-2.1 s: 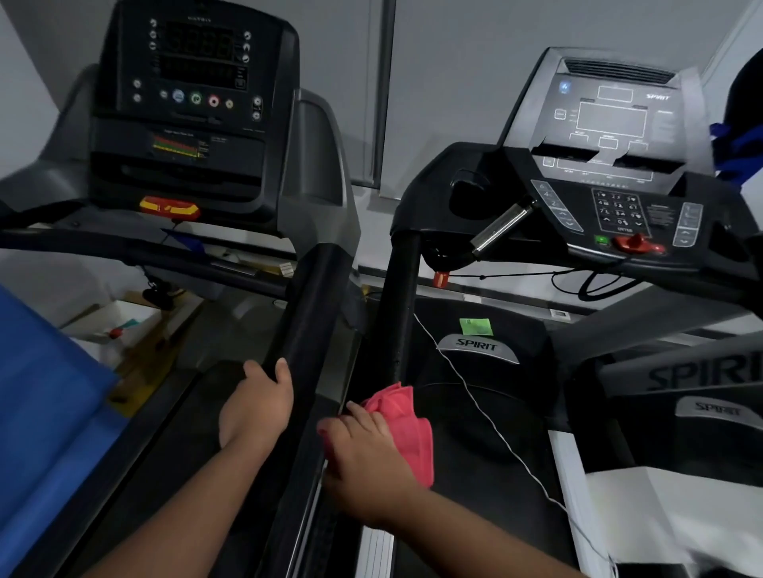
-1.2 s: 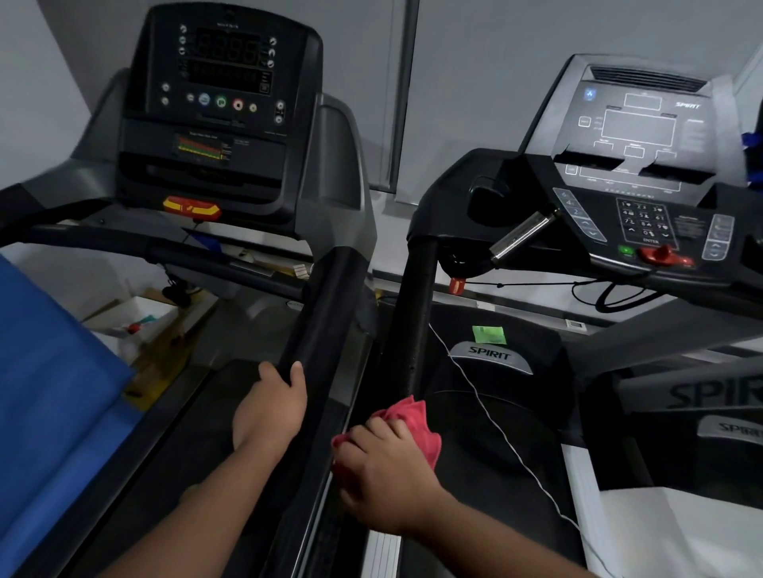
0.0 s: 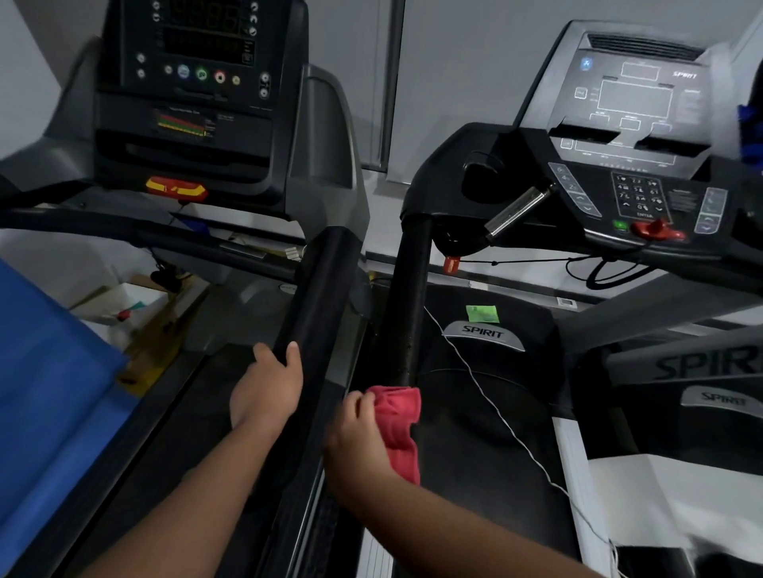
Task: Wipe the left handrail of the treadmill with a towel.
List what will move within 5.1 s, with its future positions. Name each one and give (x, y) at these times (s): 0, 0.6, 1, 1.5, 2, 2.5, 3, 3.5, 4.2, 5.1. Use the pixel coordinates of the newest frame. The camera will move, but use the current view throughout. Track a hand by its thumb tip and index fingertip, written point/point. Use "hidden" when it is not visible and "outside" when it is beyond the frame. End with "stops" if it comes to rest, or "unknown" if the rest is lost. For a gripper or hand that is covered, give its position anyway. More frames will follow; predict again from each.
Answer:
pink-red towel: (395, 427) (413, 415) (371, 397) (406, 449) (354, 440) (400, 431) (397, 406) (395, 400) (396, 403) (399, 394)
right hand: (335, 453)/(341, 418) (342, 454)/(357, 430) (362, 418)/(361, 408) (413, 402)/(405, 415) (383, 394)/(372, 409) (399, 385)/(406, 386) (379, 408)/(400, 389) (320, 437)/(337, 417) (329, 421)/(328, 407) (408, 401)/(397, 383)

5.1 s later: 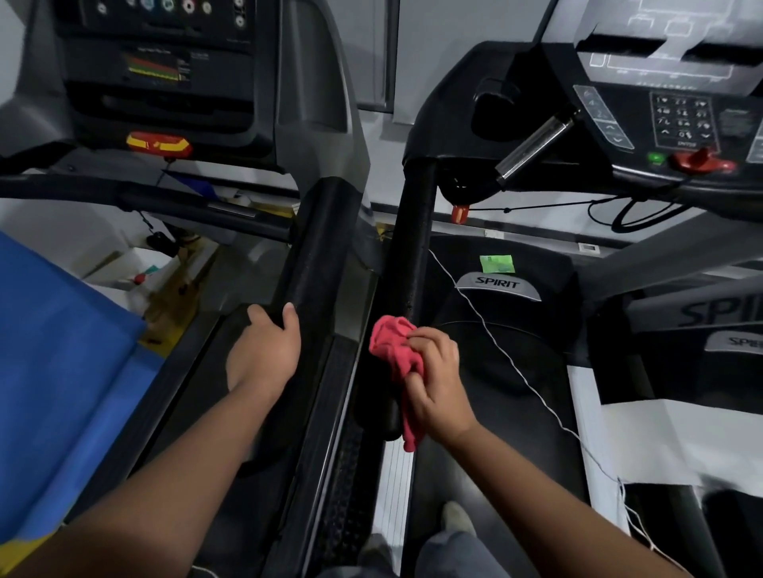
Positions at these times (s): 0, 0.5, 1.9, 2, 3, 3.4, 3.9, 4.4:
pink-red towel: (398, 358) (400, 343) (358, 367) (358, 368) (418, 371) (378, 353) (380, 362) (400, 364)
left hand: (284, 303)/(256, 311) (283, 304)/(255, 313) (283, 303)/(251, 308) (283, 302)/(252, 310) (282, 305)/(252, 314) (283, 304)/(253, 314) (283, 302)/(257, 310) (265, 297)/(253, 307)
right hand: (407, 365)/(396, 346) (329, 362)/(338, 347) (385, 361)/(376, 351) (382, 353)/(372, 362) (348, 379)/(357, 362) (331, 383)/(327, 354) (369, 346)/(379, 342) (335, 364)/(354, 354)

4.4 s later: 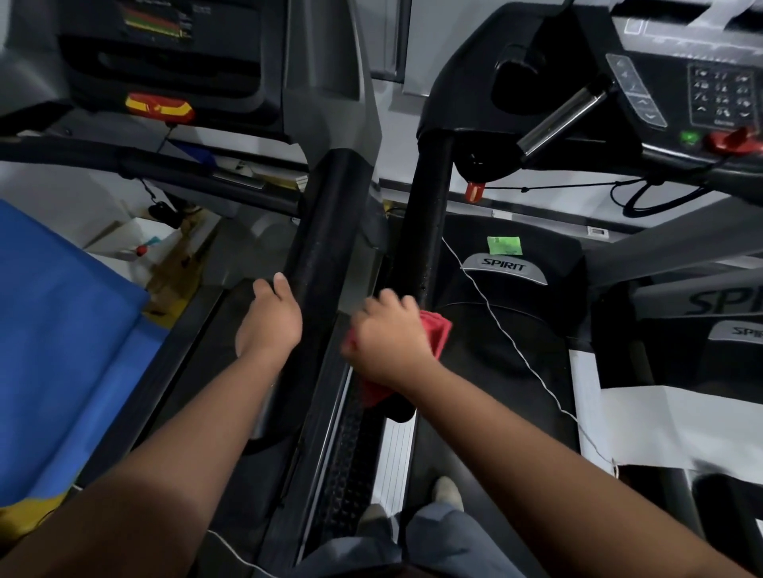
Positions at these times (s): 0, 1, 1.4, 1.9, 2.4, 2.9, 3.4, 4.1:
pink-red towel: (411, 346) (434, 333) (401, 341) (420, 332) (438, 335) (405, 337) (401, 329) (422, 359)
left hand: (274, 273)/(261, 283) (264, 288)/(267, 290) (264, 278)/(264, 288) (266, 275)/(260, 282) (262, 282)/(259, 287) (263, 290)/(259, 287) (262, 286)/(259, 285) (264, 281)/(261, 285)
right hand: (345, 344)/(365, 335) (364, 330)/(377, 321) (388, 323)/(391, 320) (349, 325)/(352, 308) (372, 324)/(383, 313) (410, 322)/(398, 316) (402, 321)/(394, 311) (414, 319)/(407, 325)

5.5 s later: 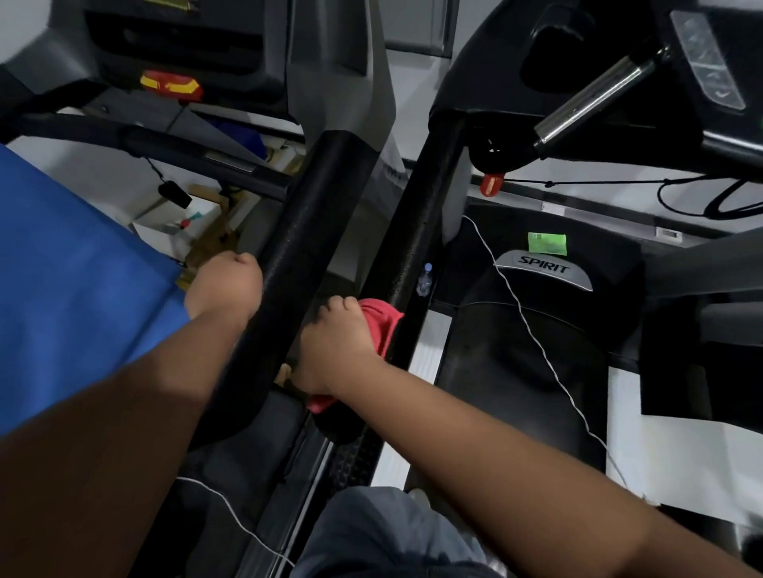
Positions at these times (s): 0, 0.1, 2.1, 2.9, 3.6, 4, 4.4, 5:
pink-red towel: (373, 328) (383, 335) (356, 308) (401, 345) (393, 325) (386, 318) (402, 343) (399, 354)
right hand: (285, 353)/(305, 323) (289, 351)/(311, 321) (287, 370)/(291, 323) (404, 340)/(404, 333) (400, 317)/(397, 313) (383, 290)/(392, 284) (410, 292)/(407, 297) (407, 302)/(390, 300)

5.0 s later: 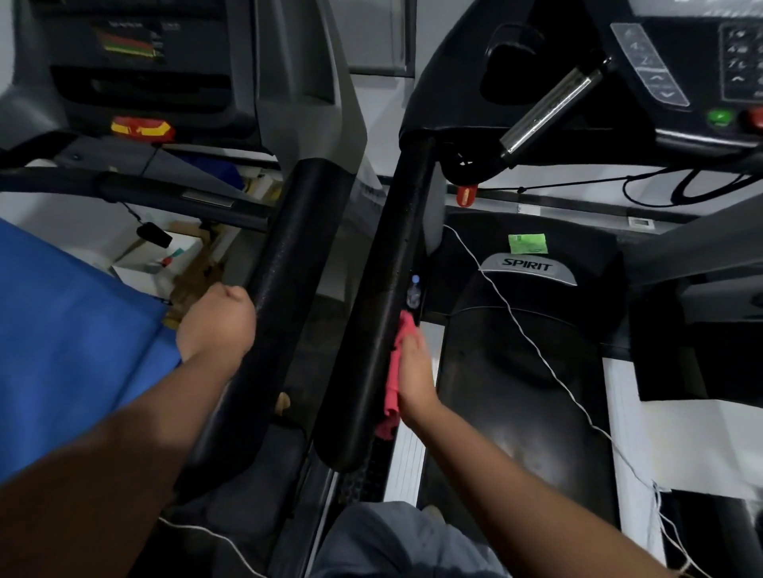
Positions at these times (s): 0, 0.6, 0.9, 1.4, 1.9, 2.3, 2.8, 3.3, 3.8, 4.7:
pink-red towel: (396, 372) (395, 369) (391, 357) (377, 326) (366, 324) (364, 336) (362, 297) (370, 347) (356, 365) (355, 396)
left hand: (220, 300)/(221, 309) (224, 285)/(229, 302) (223, 284)/(229, 302) (221, 286)/(226, 302) (221, 288)/(227, 304) (223, 285)/(228, 305) (221, 289)/(228, 308) stops
right hand: (397, 319)/(381, 319) (394, 323)/(382, 324) (377, 332)/(394, 293) (326, 315)/(330, 302) (293, 320)/(302, 306) (347, 329)/(350, 311) (305, 319)/(298, 290) (372, 334)/(350, 312) (287, 390)/(293, 370) (316, 422)/(312, 408)

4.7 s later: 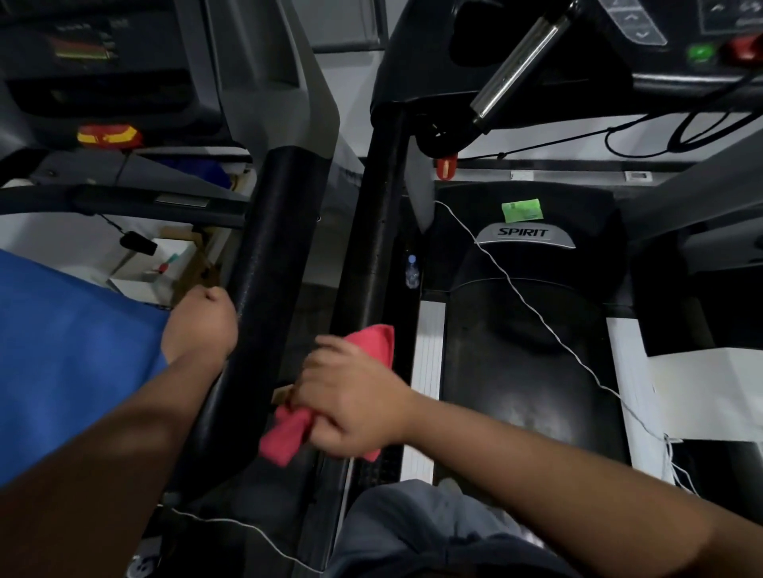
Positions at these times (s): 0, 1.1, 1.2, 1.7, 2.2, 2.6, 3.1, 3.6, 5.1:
pink-red towel: (343, 384) (382, 317) (372, 336) (365, 304) (259, 366) (334, 372) (341, 346) (359, 299) (356, 292)
right hand: (305, 413)/(303, 399) (342, 337)/(331, 277) (317, 369)/(305, 312) (309, 300)/(320, 298) (250, 348)/(258, 331) (314, 341)/(312, 329) (299, 326)/(317, 307) (301, 336)/(314, 338) (317, 325)/(344, 281)

